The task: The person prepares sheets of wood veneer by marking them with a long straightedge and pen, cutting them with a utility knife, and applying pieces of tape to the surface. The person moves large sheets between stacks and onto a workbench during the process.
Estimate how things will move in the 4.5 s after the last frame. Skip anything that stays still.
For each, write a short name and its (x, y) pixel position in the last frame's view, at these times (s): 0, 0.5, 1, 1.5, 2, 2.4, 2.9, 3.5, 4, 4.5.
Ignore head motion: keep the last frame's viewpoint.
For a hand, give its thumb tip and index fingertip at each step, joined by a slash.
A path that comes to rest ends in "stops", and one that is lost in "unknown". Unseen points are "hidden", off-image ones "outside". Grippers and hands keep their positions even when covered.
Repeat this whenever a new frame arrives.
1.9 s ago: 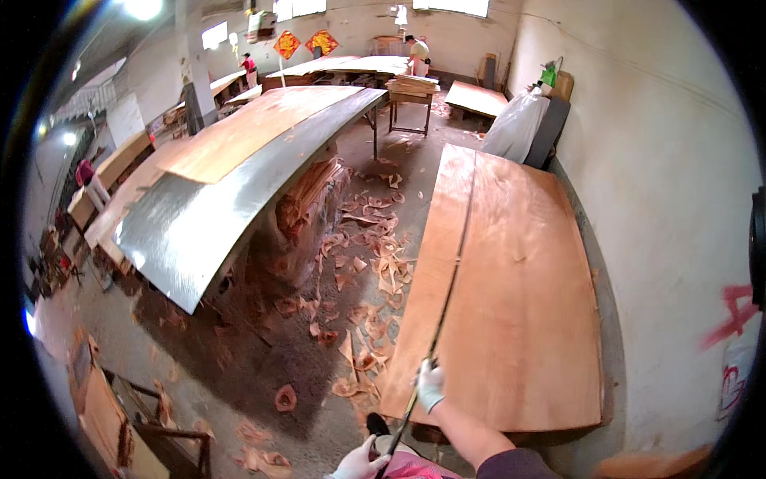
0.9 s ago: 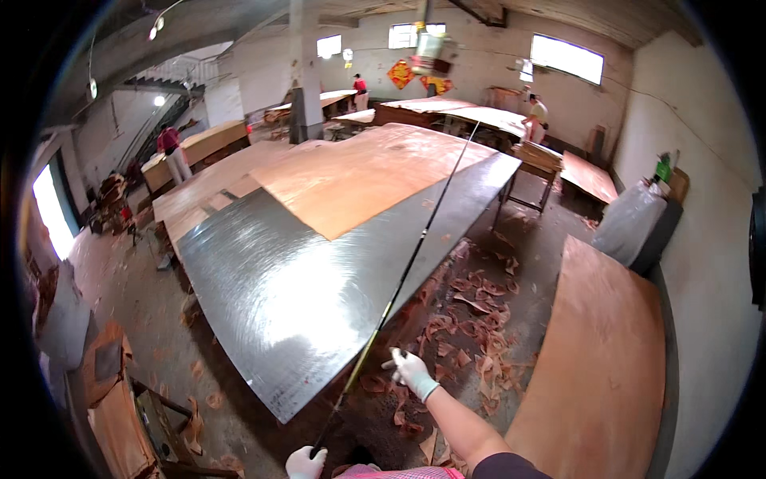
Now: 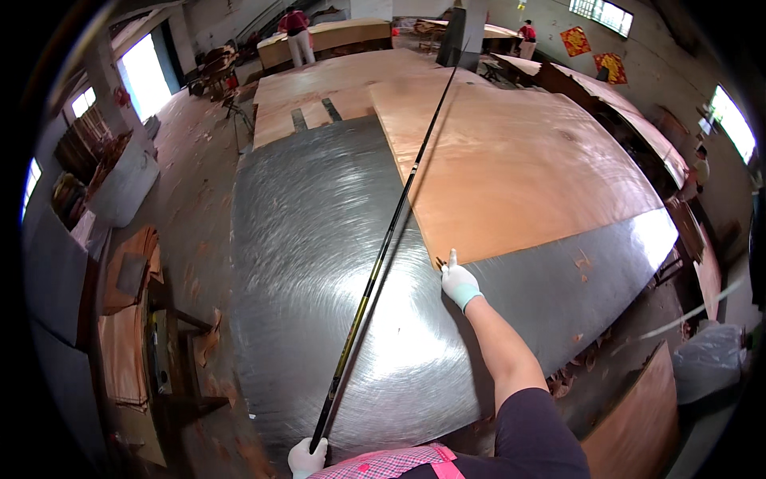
long black rod: (414, 169) (391, 164) (378, 170) (385, 166) (452, 178) (476, 256) (415, 339) (390, 325) (356, 333) (356, 333)
large veneer sheet with a knot hole: (527, 162) (521, 150) (521, 149) (525, 152) (531, 208) (530, 259) (496, 303) (518, 257) stops
utility knife: (442, 263) (456, 221) (467, 210) (505, 240) (513, 432) outside outside outside outside (306, 475)
left hand: (323, 440)/(321, 448) (331, 440)/(330, 446) (329, 444)/(328, 449) (323, 437)/(321, 443) (312, 400)/(308, 411) (296, 417)/(294, 436) (226, 442)/(226, 455) (194, 403)/(194, 398) (142, 354)/(136, 352) (144, 353)/(136, 346)
right hand: (447, 266)/(458, 249) (447, 218)/(448, 215) (454, 212)/(450, 215) (483, 236)/(482, 234) (513, 424)/(514, 424) outside outside outside outside/(296, 477) (299, 478)/(304, 475)

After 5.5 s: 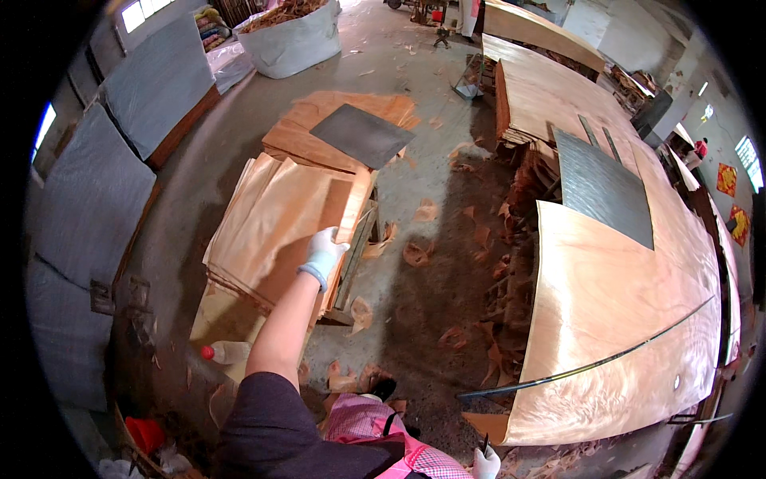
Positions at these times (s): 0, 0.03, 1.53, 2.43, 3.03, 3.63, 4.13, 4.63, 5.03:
small veneer sheet: (299, 228) (301, 226) (669, 300) (666, 341) (662, 353) stops
utility knife: (485, 445) (485, 445) outside (678, 382) (670, 377) (662, 385) (667, 390) (666, 377) (668, 365)
left hand: (348, 246)/(339, 230) (353, 245)/(343, 227) (668, 343)/(670, 343) (657, 378)/(659, 375) (658, 387)/(656, 383) (655, 386)/(655, 375) stops
right hand: (478, 449)/(479, 444) (478, 449)/(479, 444) outside (677, 383)/(672, 386) (669, 383)/(672, 370) (664, 392)/(661, 380) (672, 389)/(667, 384) (670, 374)/(666, 376) (672, 363)/(668, 366)

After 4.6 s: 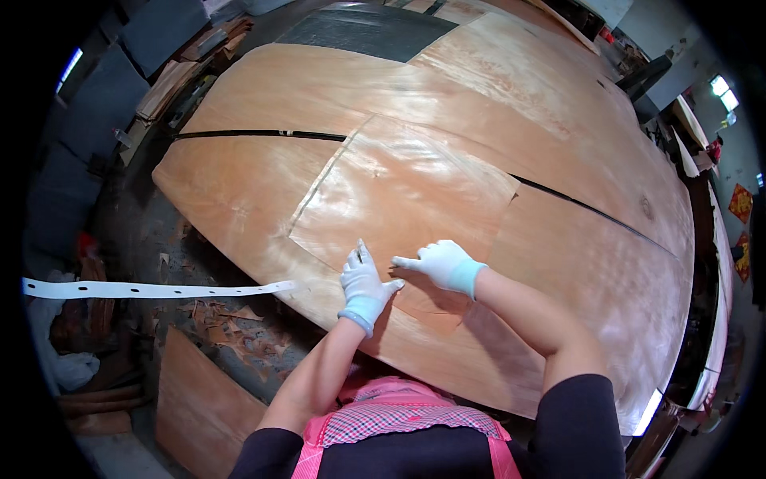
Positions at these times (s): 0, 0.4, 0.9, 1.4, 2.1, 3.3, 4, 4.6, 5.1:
small veneer sheet: (407, 204) (407, 204) (407, 204) (405, 205) (359, 202) (279, 162) stops
utility knife: (405, 267) (440, 259) (462, 329) (437, 298) (444, 306) (340, 348) (399, 345) (431, 287) (429, 292)
long perforated white tape strip: (156, 291) (156, 291) (156, 291) (156, 291) (156, 291) (347, 101) (140, 354) stops
short white tape piece: hidden hidden hidden hidden hidden hidden (377, 336) (375, 278) (390, 275)
left hand: (398, 282)/(361, 242) (397, 284)/(382, 246) (390, 284)/(412, 262) (390, 269)/(394, 247) (329, 227)/(329, 248) (268, 285)/(274, 279) (360, 326)/(370, 327) (364, 288)/(368, 294) (385, 278)/(386, 284)
right hand: (424, 269)/(400, 262) (461, 265)/(435, 256) (464, 356)/(476, 321) (435, 296)/(426, 277) (436, 302)/(429, 283) (311, 334)/(314, 325) (382, 351)/(383, 330) (414, 290)/(406, 275) (409, 293)/(401, 268)

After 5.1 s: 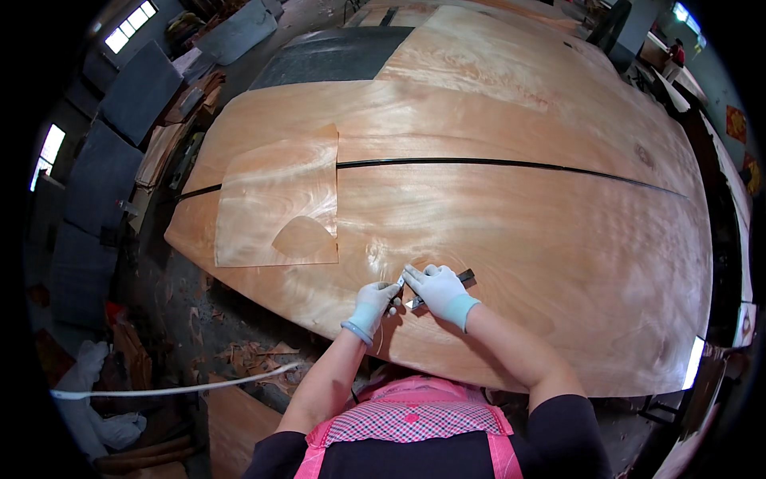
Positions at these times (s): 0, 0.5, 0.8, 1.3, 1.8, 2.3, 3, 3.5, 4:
utility knife: (440, 291) (441, 295) (477, 272) (500, 320) (503, 331) (473, 302) (455, 327) (439, 338) (284, 314)
short white tape piece: hidden hidden (429, 298) (465, 309) (469, 302) stops
short white tape piece: hidden hidden hidden hidden (447, 321) (449, 270) stops
short white tape piece: hidden hidden hidden hidden hidden hidden (426, 310) (426, 306) (401, 324)
left hand: (397, 286)/(400, 293) (354, 296)/(347, 305) (422, 308)/(425, 312) (464, 308)/(466, 315) (441, 322)/(434, 330) (442, 276)/(433, 288) (423, 307)/(419, 320) (351, 356)/(343, 370) (278, 373)/(285, 383)
right hand: (422, 296)/(410, 274) (420, 304)/(400, 287) (475, 281)/(463, 258) (487, 321)/(475, 295) (484, 341)/(465, 313) (457, 300)/(449, 271) (442, 332)/(429, 299) (425, 337)/(419, 308) (284, 314)/(272, 287)

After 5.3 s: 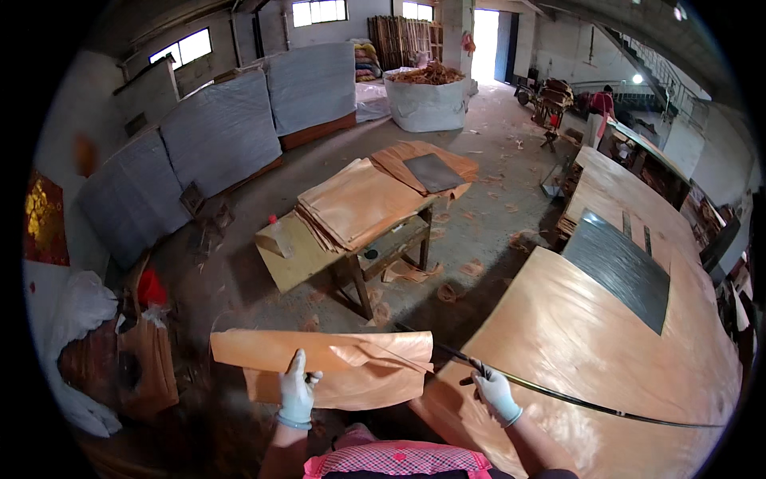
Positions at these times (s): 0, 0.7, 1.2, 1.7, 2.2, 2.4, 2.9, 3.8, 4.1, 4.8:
long black rod: (620, 413) (624, 385) (628, 343) (639, 336) (656, 391) hidden hidden (251, 436) (179, 461) hidden
large veneer sheet with a knot hole: (616, 401) (616, 401) (616, 401) (630, 339) (627, 401) (626, 434) (611, 438) outside hidden hidden
small veneer sheet: (335, 365) (364, 210) (372, 189) hidden hidden hidden hidden hidden hidden hidden
utility knife: (472, 378) (468, 332) (500, 283) (556, 289) (494, 414) (425, 430) (448, 374) (275, 455) outside outside
left hand: (301, 350)/(305, 353) (333, 189)/(336, 193) (405, 208)/(409, 217) (466, 291)/(467, 293) (475, 317)/(469, 322) (480, 322)/(472, 325) (475, 327)/(468, 331) (401, 409)/(393, 411) (393, 454)/(377, 449) outside
right hand: (473, 373)/(471, 359) (473, 323)/(479, 318) (495, 279)/(500, 277) (558, 268)/(565, 268) (515, 423)/(510, 420) (435, 446)/(437, 438) (457, 368)/(454, 367) outside outside unknown

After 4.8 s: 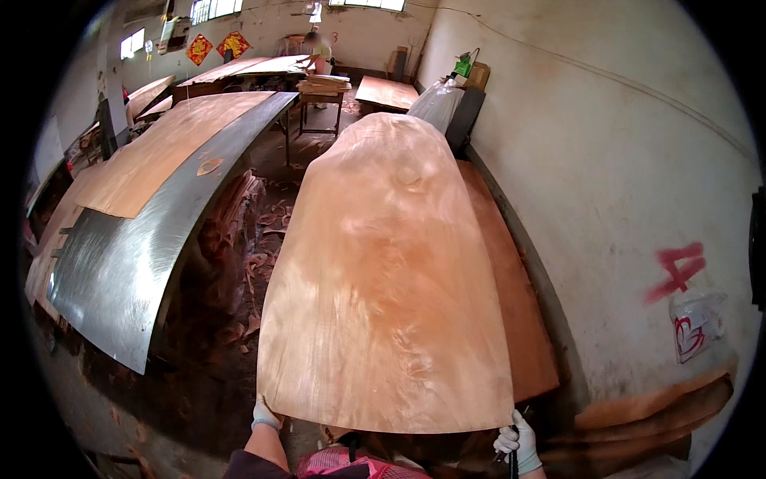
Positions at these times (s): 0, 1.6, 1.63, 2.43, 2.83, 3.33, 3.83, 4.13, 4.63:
long black rod: (513, 462) (538, 412) (536, 412) (534, 417) hidden hidden hidden (540, 295) (514, 253)
large veneer sheet with a knot hole: (385, 257) (444, 312) (440, 317) (430, 337) (437, 329) (448, 304) (468, 308) (470, 302) (456, 272)
utility knife: (503, 453) (542, 385) (540, 385) (537, 396) (537, 398) (527, 407) (548, 429) hidden hidden
left hand: (260, 392)/(270, 389) (366, 419)/(368, 420) (367, 420)/(369, 421) (366, 433)/(368, 438) (370, 428)/(363, 436) (446, 415)/(438, 402) (439, 419)/(427, 405) (446, 412)/(429, 401) (412, 470)/(406, 472)
right hand: (518, 411)/(506, 416) (535, 381)/(532, 389) (534, 381)/(530, 388) (532, 394)/(528, 399) (529, 396)/(528, 396) (524, 405)/(525, 403) (542, 425)/(545, 431) (571, 407)/(574, 413) (537, 381)/(535, 388)

